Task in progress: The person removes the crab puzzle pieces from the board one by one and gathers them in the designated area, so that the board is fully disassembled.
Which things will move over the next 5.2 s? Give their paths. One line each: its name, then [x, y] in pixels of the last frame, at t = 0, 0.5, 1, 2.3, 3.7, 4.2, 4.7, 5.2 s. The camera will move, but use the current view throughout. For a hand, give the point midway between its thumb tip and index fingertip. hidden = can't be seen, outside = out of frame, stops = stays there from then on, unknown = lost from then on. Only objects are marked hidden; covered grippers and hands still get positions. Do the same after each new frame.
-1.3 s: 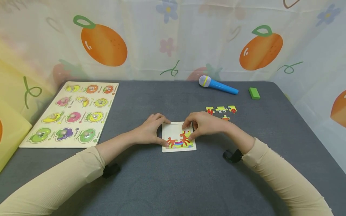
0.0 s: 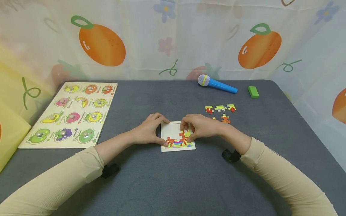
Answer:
right hand: [181, 136] [181, 136] [181, 136] [181, 132] [183, 135] [183, 135] [182, 134] [183, 128]

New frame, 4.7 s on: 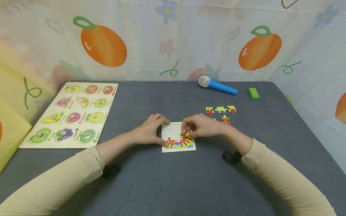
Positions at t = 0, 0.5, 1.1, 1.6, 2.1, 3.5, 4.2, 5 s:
crab puzzle side piece, orange and yellow-green: [187, 134] [188, 128] [207, 117] [224, 114] [236, 115] [237, 119] stops
right hand: [183, 135] [184, 129] [202, 115] [222, 111] [233, 113] [233, 117] [224, 113] [200, 121]

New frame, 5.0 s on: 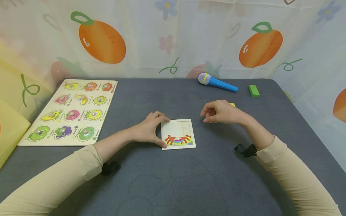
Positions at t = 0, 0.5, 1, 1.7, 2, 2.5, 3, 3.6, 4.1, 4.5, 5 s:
right hand: [200, 119] [192, 125] [181, 130] [170, 138] [169, 141] [169, 141] [169, 141] [169, 141] [170, 139] [170, 138] [168, 137]

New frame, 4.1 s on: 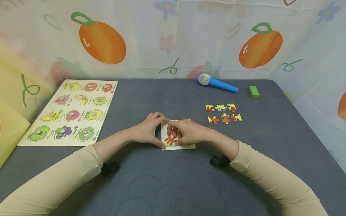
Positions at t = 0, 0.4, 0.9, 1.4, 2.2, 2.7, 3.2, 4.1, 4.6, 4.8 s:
crab puzzle corner piece with red legs: [169, 142] [169, 142] [169, 141] [169, 141] [171, 139] [181, 131] [199, 126] [214, 130] stops
right hand: [170, 139] [169, 138] [168, 138] [167, 136] [168, 132] [179, 126] [197, 121] [212, 126] stops

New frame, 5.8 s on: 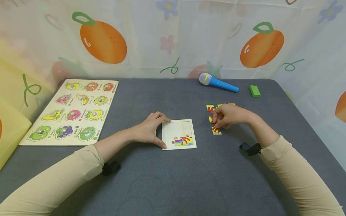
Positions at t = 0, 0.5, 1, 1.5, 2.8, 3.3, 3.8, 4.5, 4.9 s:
right hand: [212, 125] [202, 127] [191, 130] [182, 134] [176, 142] stops

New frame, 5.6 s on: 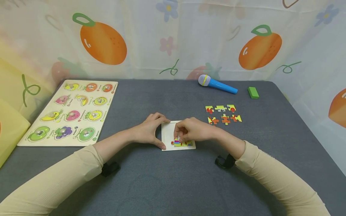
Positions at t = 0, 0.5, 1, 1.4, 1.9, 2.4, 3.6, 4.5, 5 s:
crab puzzle piece with rainbow stripes: [178, 143] [192, 131] [229, 129] [229, 131] [229, 131] [229, 132] hidden hidden hidden
right hand: [174, 140] [190, 129] [223, 125] [224, 126] [224, 127] [221, 125] [185, 139] stops

